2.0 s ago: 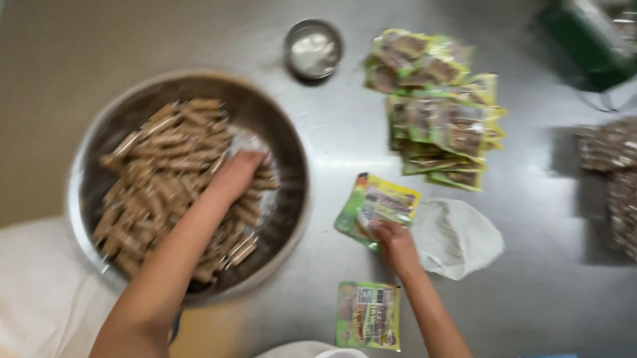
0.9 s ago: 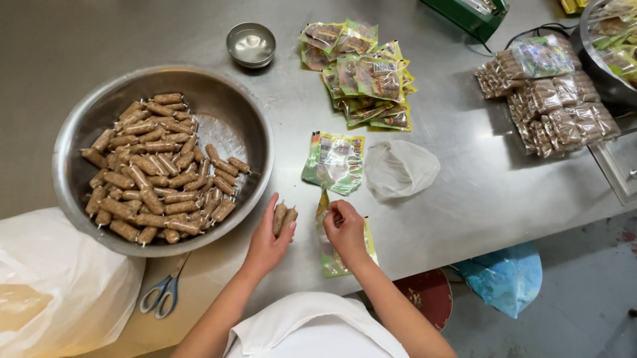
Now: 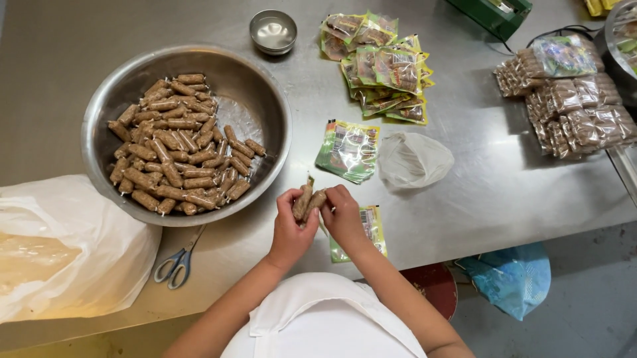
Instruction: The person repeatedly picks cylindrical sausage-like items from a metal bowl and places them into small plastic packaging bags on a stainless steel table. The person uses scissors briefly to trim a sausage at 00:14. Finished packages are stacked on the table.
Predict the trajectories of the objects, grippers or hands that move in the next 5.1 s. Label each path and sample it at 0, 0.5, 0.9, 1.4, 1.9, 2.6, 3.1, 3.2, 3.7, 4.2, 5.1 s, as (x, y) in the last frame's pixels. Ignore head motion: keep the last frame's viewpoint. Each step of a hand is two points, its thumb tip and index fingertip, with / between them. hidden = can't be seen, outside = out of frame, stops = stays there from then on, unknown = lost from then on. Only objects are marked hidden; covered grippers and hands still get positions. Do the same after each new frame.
green and yellow plastic pouch: (322, 211) (336, 180) (329, 198) (313, 214) (316, 207) (317, 213) (314, 209) (314, 210) (310, 210) (307, 210) (396, 61)
pair of short brown sausages: (309, 202) (330, 190) (329, 207) hidden hidden hidden hidden hidden hidden hidden hidden
pair of short brown sausages: hidden hidden hidden hidden (262, 137) (274, 239) (307, 217) hidden hidden hidden hidden
short brown sausage: hidden hidden hidden hidden hidden hidden hidden hidden (260, 149) (296, 214) hidden
left hand: (315, 211)/(298, 193) (310, 221)/(319, 210) (321, 228)/(324, 224) (271, 158)/(271, 160) (268, 141)/(259, 135) (271, 239)/(273, 229) (314, 214)/(312, 208) (311, 214)/(308, 220) (266, 159)/(263, 144) (296, 214)/(296, 207) (261, 154)/(268, 150)
right hand: (325, 200)/(324, 200) (299, 210)/(295, 203) (299, 232)/(294, 223) (316, 230)/(309, 213) (290, 239)/(299, 205) (309, 244)/(303, 212) (314, 214)/(311, 206) (316, 216)/(314, 208) (312, 219)/(310, 204) (315, 228)/(322, 192) (388, 73)/(390, 63)

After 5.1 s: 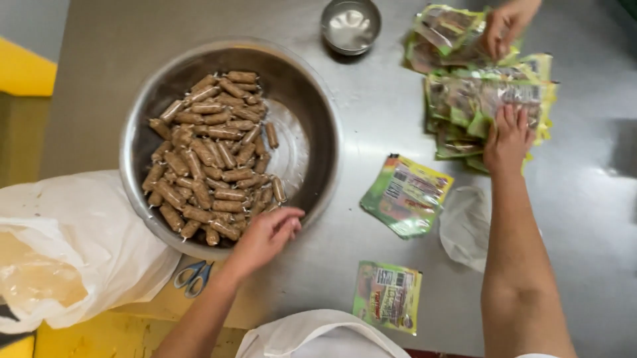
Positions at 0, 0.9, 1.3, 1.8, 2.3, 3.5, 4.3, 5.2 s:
green and yellow plastic pouch: (510, 107) (500, 120) stops
green and yellow plastic pouch: (410, 196) (421, 188) (436, 195) (378, 255) (384, 265) (326, 269) stops
green and yellow plastic pouch: hidden hidden hidden (375, 261) (389, 251) stops
pair of short brown sausages: hidden (296, 125) (331, 224) (345, 246) hidden hidden hidden hidden
left hand: (295, 223)/(305, 216) (290, 132)/(288, 115) (339, 235)/(339, 208) (358, 260)/(355, 233) (379, 294)/(382, 281) (307, 201)/(304, 197) (251, 184)/(263, 177) (305, 278)/(311, 259)
right hand: (492, 123)/(499, 109) (403, 209)/(402, 206) (450, 221)/(459, 217) (392, 266)/(395, 264) (395, 273)/(393, 266) (329, 300)/(326, 278) (301, 298)/(309, 271) (304, 282)/(306, 258)

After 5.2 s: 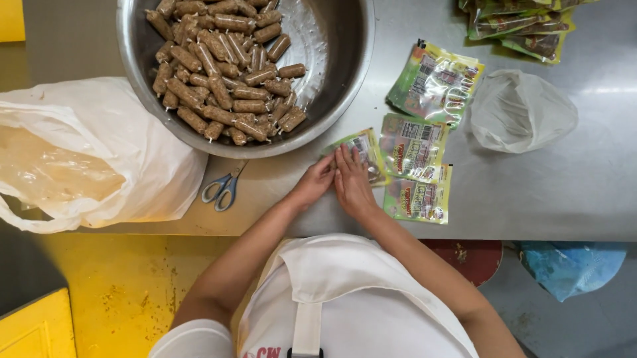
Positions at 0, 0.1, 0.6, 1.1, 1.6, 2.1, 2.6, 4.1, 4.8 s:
green and yellow plastic pouch: (418, 194) (418, 194) (418, 194) (418, 194) (418, 194) (418, 194) (418, 194) (428, 194) (405, 185)
green and yellow plastic pouch: (358, 159) (358, 163) (357, 166) (359, 166) (360, 168) (495, 70) outside hidden hidden
short brown sausage: hidden hidden hidden (318, 174) (343, 175) hidden hidden hidden hidden
left hand: (338, 168)/(343, 150) (342, 161)/(349, 155) (304, 63)/(309, 62) (314, 174)/(319, 167) (344, 171)/(346, 172) (375, 164)/(387, 150) (281, 27)/(292, 11) (298, 52)/(295, 50) (387, 187)/(390, 167)
right hand: (338, 172)/(337, 149) (337, 175)/(337, 154) (354, 178)/(354, 162) (366, 187)/(381, 146) (357, 194)/(354, 172) (507, 90)/(507, 57) outside (428, 193)/(425, 190) (416, 187)/(414, 176)

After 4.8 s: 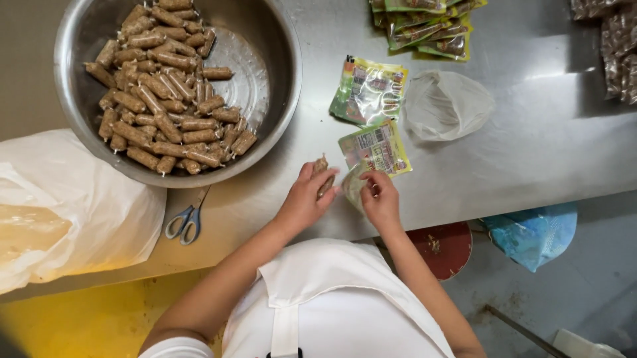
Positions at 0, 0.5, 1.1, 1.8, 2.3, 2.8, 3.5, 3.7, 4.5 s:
green and yellow plastic pouch: (358, 187) (378, 158) (348, 179) (329, 180) (327, 177) (332, 183) (327, 185) stops
pair of short brown sausages: (322, 176) (334, 180) (346, 184) hidden hidden hidden hidden hidden hidden
left hand: (336, 189)/(336, 172) (354, 187)/(364, 171) (339, 199)/(341, 181) (204, 135)/(204, 125) (264, 200)/(262, 188) (315, 184)/(316, 181) (207, 158)/(207, 160) (224, 148)/(227, 134) (298, 195)/(297, 181)
right hand: (366, 186)/(362, 177) (341, 173)/(337, 169) (305, 202)/(302, 199) (331, 200)/(324, 183) (311, 200)/(311, 175) (312, 196)/(305, 177) (309, 197)/(304, 179) stops

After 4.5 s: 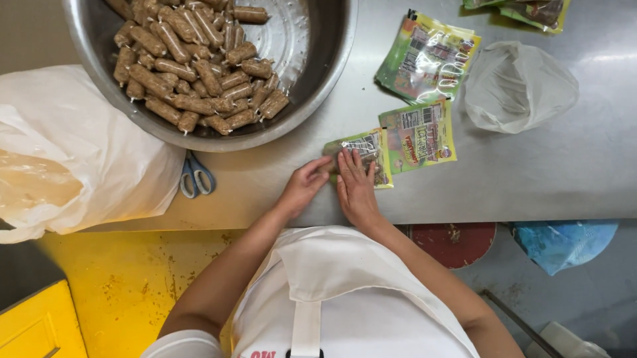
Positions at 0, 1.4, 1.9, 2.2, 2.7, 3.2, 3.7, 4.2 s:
green and yellow plastic pouch: (358, 160) (373, 161) outside outside outside stops
green and yellow plastic pouch: outside outside outside outside outside (376, 100) (365, 122) (368, 119)
left hand: (328, 173)/(328, 156) (357, 167)/(362, 157) (315, 113)/(322, 106) (284, 53)/(291, 51) (368, 59)/(374, 50) (348, 114)/(343, 104) (352, 147)/(347, 134) (355, 146)/(353, 130)
right hand: (338, 178)/(338, 154) (360, 181)/(362, 165) outside outside outside (373, 113)/(371, 110) (384, 130)/(383, 102) (378, 135)/(367, 119)

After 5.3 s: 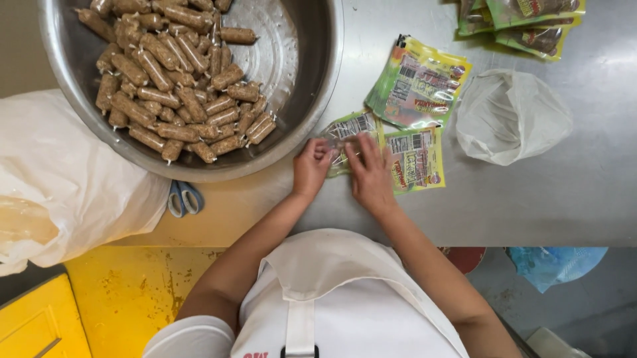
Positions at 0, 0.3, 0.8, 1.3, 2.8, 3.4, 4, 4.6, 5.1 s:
green and yellow plastic pouch: (352, 142) (354, 141) (345, 158) (347, 165) outside stops
green and yellow plastic pouch: (414, 159) (414, 159) (414, 159) (414, 159) (412, 161) (413, 195) (385, 198) (383, 192) (370, 213)
pair of short brown sausages: hidden hidden hidden hidden hidden (241, 111) (348, 193) (364, 186) (371, 203)
left hand: (334, 152)/(328, 143) (338, 163)/(344, 141) (324, 168)/(329, 172) (325, 163)/(323, 166) (220, 61)/(212, 42) (238, 114)/(242, 101) (344, 200)/(337, 181) (353, 212)/(359, 199) (345, 245)/(361, 232)
right hand: (352, 166)/(344, 146) (332, 177)/(336, 147) (368, 177)/(361, 173) (368, 167)/(365, 174) (389, 174)/(389, 171) (387, 196)/(385, 194) (374, 181)/(369, 175) (335, 227)/(330, 223) (326, 253)/(321, 248)

